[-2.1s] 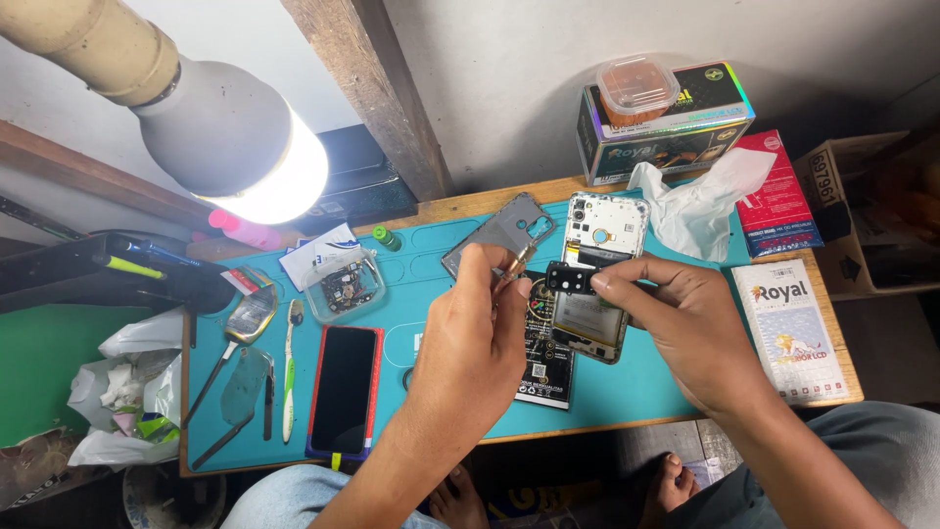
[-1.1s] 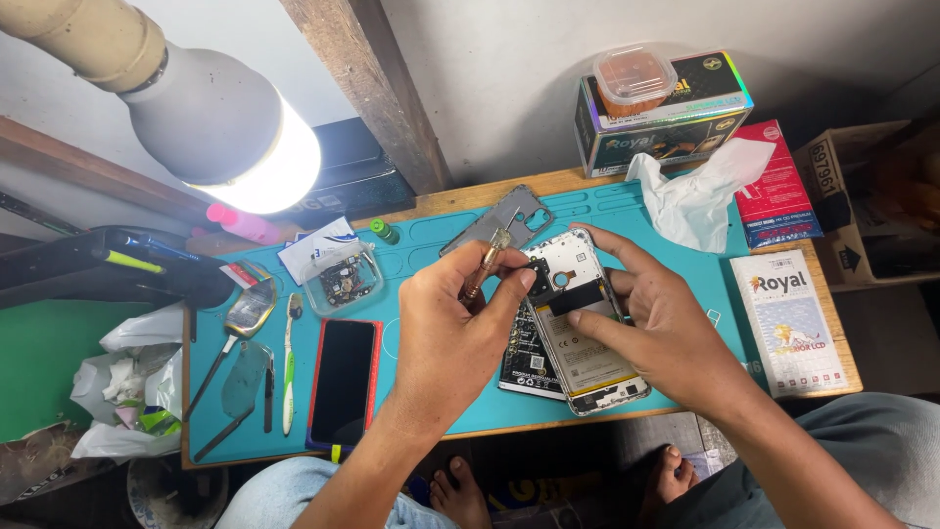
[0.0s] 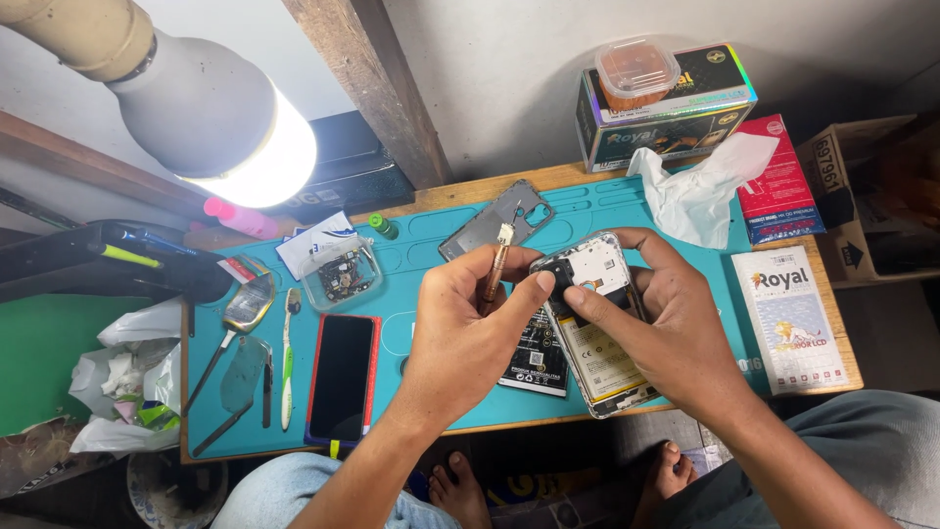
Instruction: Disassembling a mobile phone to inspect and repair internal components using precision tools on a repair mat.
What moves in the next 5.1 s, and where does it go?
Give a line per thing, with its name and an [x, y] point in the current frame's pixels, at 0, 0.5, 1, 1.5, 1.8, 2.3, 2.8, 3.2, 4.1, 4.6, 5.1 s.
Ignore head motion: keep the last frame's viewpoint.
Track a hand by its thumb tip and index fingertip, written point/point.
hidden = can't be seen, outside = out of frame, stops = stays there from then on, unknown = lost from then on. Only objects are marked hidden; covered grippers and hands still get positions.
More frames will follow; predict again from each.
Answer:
opened smartphone with exposed battery: [599, 323] [606, 327] [604, 325] [602, 325] [595, 320] [591, 307] [599, 260] [587, 266] [577, 270] stops
small black camera lens cover: [557, 275] [571, 281] [570, 276] [567, 274] [560, 275] [560, 255] [586, 209] [569, 220] [553, 231] stops
copper-handled precision blade tool: [496, 267] [505, 272] [504, 271] [504, 271] [497, 266] [489, 263] [534, 279] [521, 278] [542, 259] [538, 263] [523, 279]
left hand: [547, 272]/[550, 277] [546, 281]/[549, 292] [545, 286]/[552, 295] [554, 276]/[545, 295] [548, 269]/[542, 288] [537, 263]/[533, 268] [545, 279]/[547, 264] [537, 272]/[539, 259] [536, 277]/[521, 269] [532, 274]/[516, 279] [540, 277]/[525, 251]
right hand: [573, 290]/[586, 248] [582, 281]/[586, 252] [579, 287]/[587, 253] [580, 288]/[589, 260] [572, 299]/[583, 252] [584, 290]/[593, 236] [602, 264]/[602, 207] [590, 276]/[591, 201] [582, 286]/[570, 214] stops

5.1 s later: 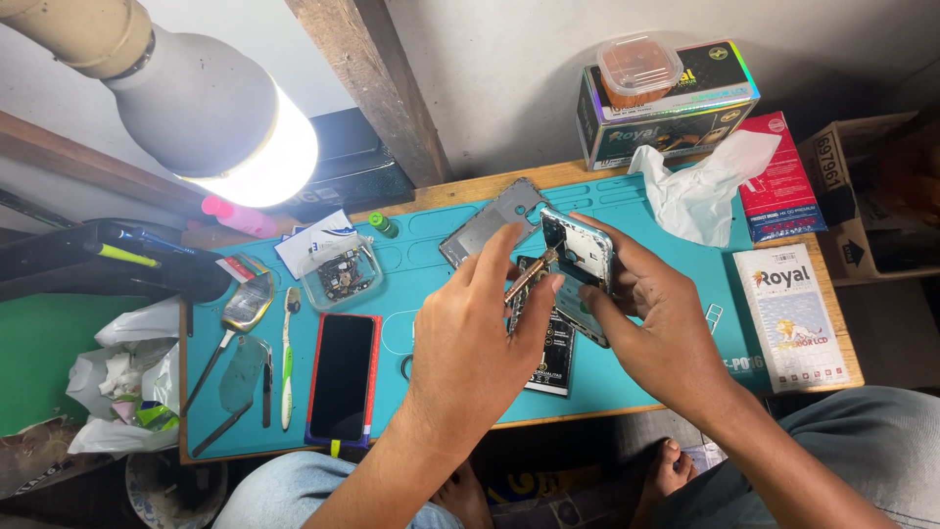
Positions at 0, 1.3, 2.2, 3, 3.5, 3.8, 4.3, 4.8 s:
small black camera lens cover: [554, 232] [567, 226] [569, 225] [582, 214] [578, 222] [571, 226] [568, 232] [566, 235]
copper-handled precision blade tool: [526, 279] hidden [554, 296] [542, 298] [510, 273] [503, 269] [505, 268] [518, 252]
left hand: [543, 278]/[528, 251] [561, 293]/[569, 276] [560, 290]/[575, 279] [568, 289]/[566, 283] [524, 268]/[531, 251] [512, 262]/[517, 246] [515, 265]/[520, 249] [518, 265]/[521, 261]
right hand: [581, 291]/[571, 217] [593, 272]/[597, 291] [594, 277]/[597, 295] [614, 258]/[606, 251] [599, 270]/[624, 180] [594, 273]/[599, 200] [593, 274]/[596, 204] [594, 276]/[594, 209]

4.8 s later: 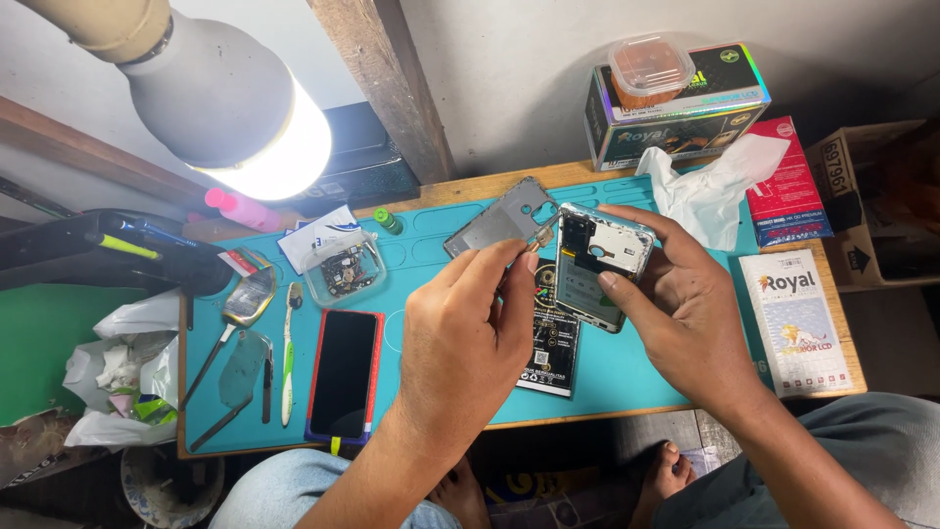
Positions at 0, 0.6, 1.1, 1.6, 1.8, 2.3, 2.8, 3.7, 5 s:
opened smartphone with exposed battery: [599, 266] [596, 265] [594, 266] [593, 268] [591, 270] [609, 284] [593, 283] [605, 276] [593, 274]
small black camera lens cover: [576, 232] [572, 232] [571, 232] [571, 235] [568, 236] [594, 224] [580, 222] [600, 211] [573, 225]
copper-handled precision blade tool: [529, 248] [522, 259] [519, 264] [520, 264] [523, 254] [511, 269] [544, 285] [547, 300] [540, 269]
left hand: [529, 261]/[531, 257] [531, 262]/[522, 239] [537, 262]/[520, 233] [538, 264]/[521, 226] [522, 259]/[523, 258] [525, 254]/[529, 272] [562, 273]/[571, 294] [571, 284]/[570, 302] [551, 273]/[547, 265]
right hand: [603, 274]/[604, 207] [596, 274]/[599, 210] [597, 276]/[597, 210] [594, 278]/[595, 212] [593, 279]/[593, 214] [618, 271]/[634, 176] [606, 275]/[593, 267] [631, 251]/[610, 255] [597, 279]/[604, 189]

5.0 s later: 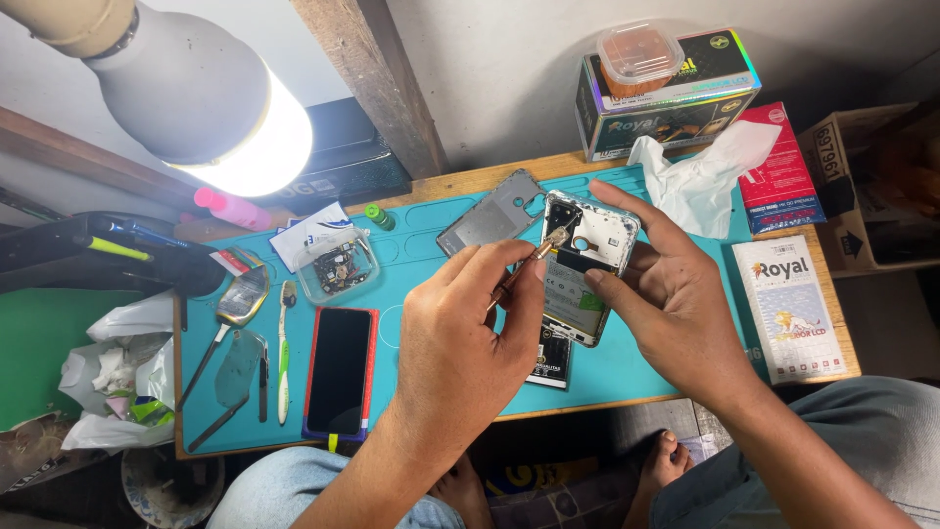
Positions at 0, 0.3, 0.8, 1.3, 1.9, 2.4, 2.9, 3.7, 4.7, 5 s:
opened smartphone with exposed battery: [583, 267] [597, 258] [601, 254] [594, 254] [589, 256] [587, 261] [587, 264] [591, 296] [612, 271] [605, 271]
small black camera lens cover: [562, 219] [584, 205] [591, 199] [578, 209] [570, 217] [568, 221] [569, 221] [565, 237] [593, 209] [589, 207]
copper-handled precision blade tool: [529, 263] [521, 279] [515, 275] [522, 266] [524, 268] [528, 265] [520, 270] [517, 249] [549, 256] [562, 263]
left hand: [539, 267]/[535, 259] [536, 272]/[534, 268] [530, 268]/[524, 269] [528, 270]/[525, 264] [534, 271]/[519, 251] [524, 273]/[522, 277] [530, 278]/[519, 260] [556, 258]/[550, 266] [553, 257]/[574, 246] [553, 264]/[574, 249]
right hand: [587, 272]/[593, 182] [606, 258]/[614, 182] [611, 256]/[614, 194] [602, 263]/[608, 189] [594, 268]/[595, 197] [591, 270]/[593, 203] [597, 266]/[602, 198] [594, 282]/[602, 215] [614, 255]/[633, 181] [598, 269]/[594, 261]

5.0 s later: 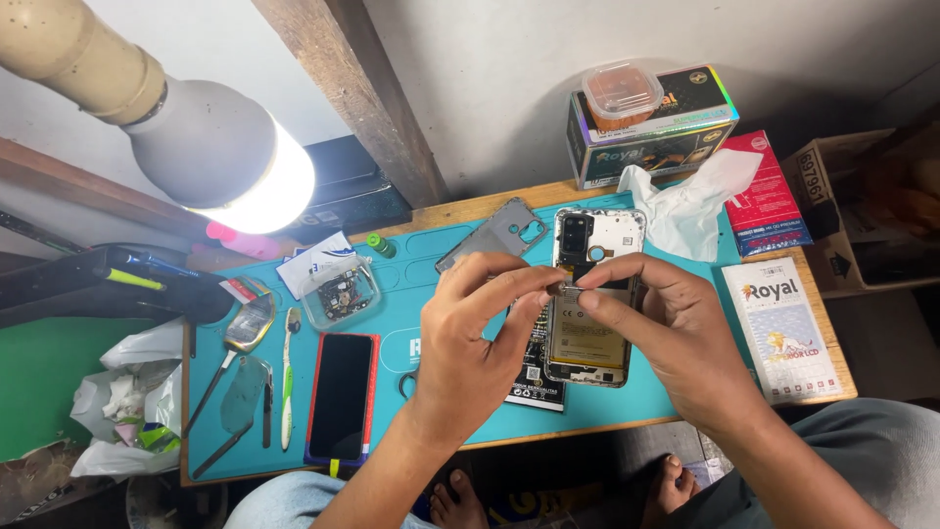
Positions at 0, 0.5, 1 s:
right hand: [587, 295]/[583, 287] [571, 305]/[580, 295] [579, 302]/[580, 303]

